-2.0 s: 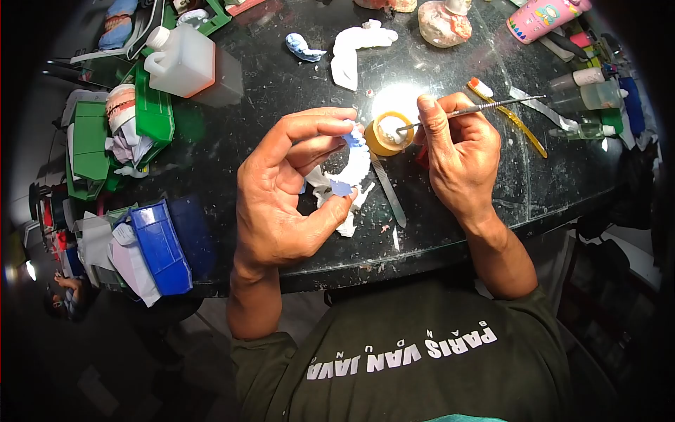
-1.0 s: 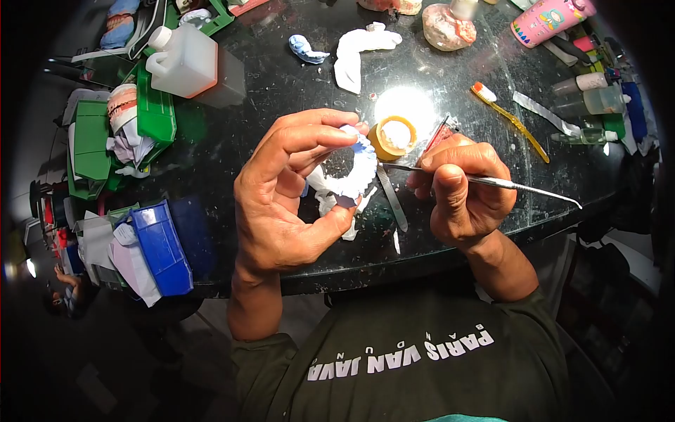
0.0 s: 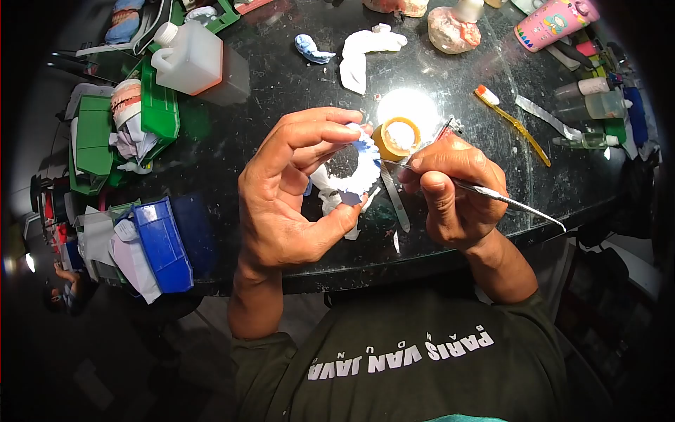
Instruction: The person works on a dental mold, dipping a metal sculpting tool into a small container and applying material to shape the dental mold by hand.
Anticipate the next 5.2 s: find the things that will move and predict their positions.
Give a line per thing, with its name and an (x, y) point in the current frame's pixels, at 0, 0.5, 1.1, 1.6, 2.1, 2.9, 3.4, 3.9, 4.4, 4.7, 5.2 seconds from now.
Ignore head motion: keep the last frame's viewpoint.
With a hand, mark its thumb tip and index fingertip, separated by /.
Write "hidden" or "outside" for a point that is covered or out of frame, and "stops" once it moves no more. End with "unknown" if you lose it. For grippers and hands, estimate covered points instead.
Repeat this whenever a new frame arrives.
blue horseshoe-shaped dental mold: (366, 166) (364, 165) (362, 164) (364, 165) (363, 164) (362, 163) (362, 163) (362, 162) (362, 161) (362, 160) (352, 153)
metal sculpting tool: (475, 188) (482, 125) (478, 123) (471, 172) (471, 174) (473, 122) (476, 142) (468, 169) (471, 172) (487, 179) (462, 195)
right hand: (407, 175)/(416, 168) (432, 110)/(432, 131) (431, 109)/(427, 130) (407, 165)/(412, 161) (408, 167)/(414, 163) (421, 111)/(420, 130) (435, 129)/(427, 136) (405, 162)/(410, 160) (407, 165)/(413, 159) (439, 164)/(424, 144) (419, 172)/(413, 162)

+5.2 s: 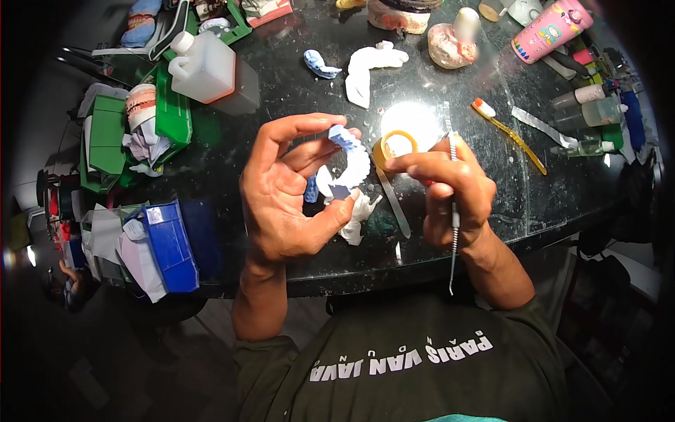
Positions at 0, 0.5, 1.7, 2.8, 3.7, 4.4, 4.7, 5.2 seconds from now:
blue horseshoe-shaped dental mold: (355, 161) (321, 146) (364, 162) (358, 162) (348, 170) stops
metal sculpting tool: (455, 198) (376, 227) (427, 208) (428, 207) (436, 199) (433, 205) (437, 202) (458, 181)
left hand: (350, 194)/(318, 117) (326, 182)/(281, 112) (363, 194)/(339, 124) (353, 192)/(334, 120) (329, 189)/(337, 123) stops
right hand: (415, 178)/(410, 170) (355, 230)/(374, 228) (407, 189)/(401, 178) (408, 198)/(398, 184) (408, 192)/(398, 183) (408, 199)/(397, 192) (419, 191)/(408, 187) (429, 161)/(428, 162)

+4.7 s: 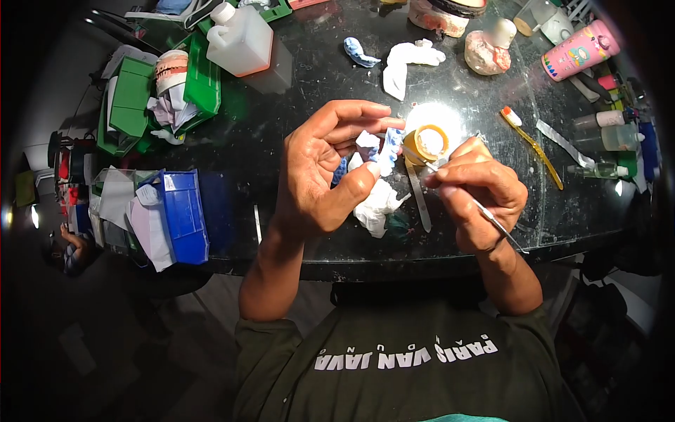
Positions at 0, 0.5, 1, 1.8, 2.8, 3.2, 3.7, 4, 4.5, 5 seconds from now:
blue horseshoe-shaped dental mold: (386, 151) (385, 152) (385, 153) (386, 152) (419, 163) (425, 163) (422, 171) (419, 168) (415, 152) (398, 139)
metal sculpting tool: (467, 196) (485, 180) (463, 206) (469, 206) (471, 167) (476, 158) (471, 156) (473, 159) (473, 166) (475, 165)
left hand: (366, 167)/(379, 106) (367, 169)/(380, 105) (368, 168)/(381, 107) (367, 169)/(377, 104) (416, 185)/(409, 132) (417, 200)/(417, 135) (420, 195)/(431, 142) (416, 191)/(419, 151) (421, 212)/(375, 119) (413, 197)/(354, 104)
right hand: (450, 184)/(442, 178) (459, 158)/(458, 159) (442, 196)/(434, 185) (450, 189)/(446, 183) (428, 178)/(442, 137) (438, 175)/(447, 128) (434, 171)/(441, 126) (434, 171)/(443, 127) (433, 179)/(449, 135) (433, 177)/(448, 139)

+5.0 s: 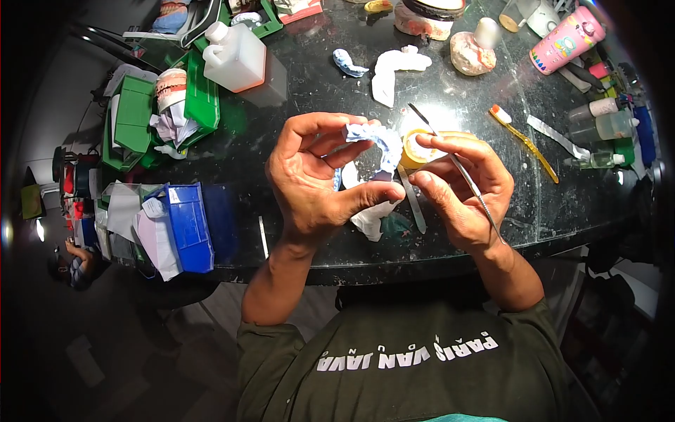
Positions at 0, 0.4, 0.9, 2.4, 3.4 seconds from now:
blue horseshoe-shaped dental mold: (382, 146) (381, 144) (380, 153) (366, 137) (347, 137)
metal sculpting tool: (459, 165) (476, 173) (470, 170) (469, 168) (476, 174)
left hand: (399, 199)/(339, 115) (396, 173)/(362, 131) (398, 169)/(373, 138) (398, 178)/(331, 146) (392, 183)/(299, 142)
right hand: (420, 179)/(431, 141) (464, 156)/(446, 136) (458, 154)/(441, 138) (443, 159)/(439, 139) (448, 157)/(445, 140)

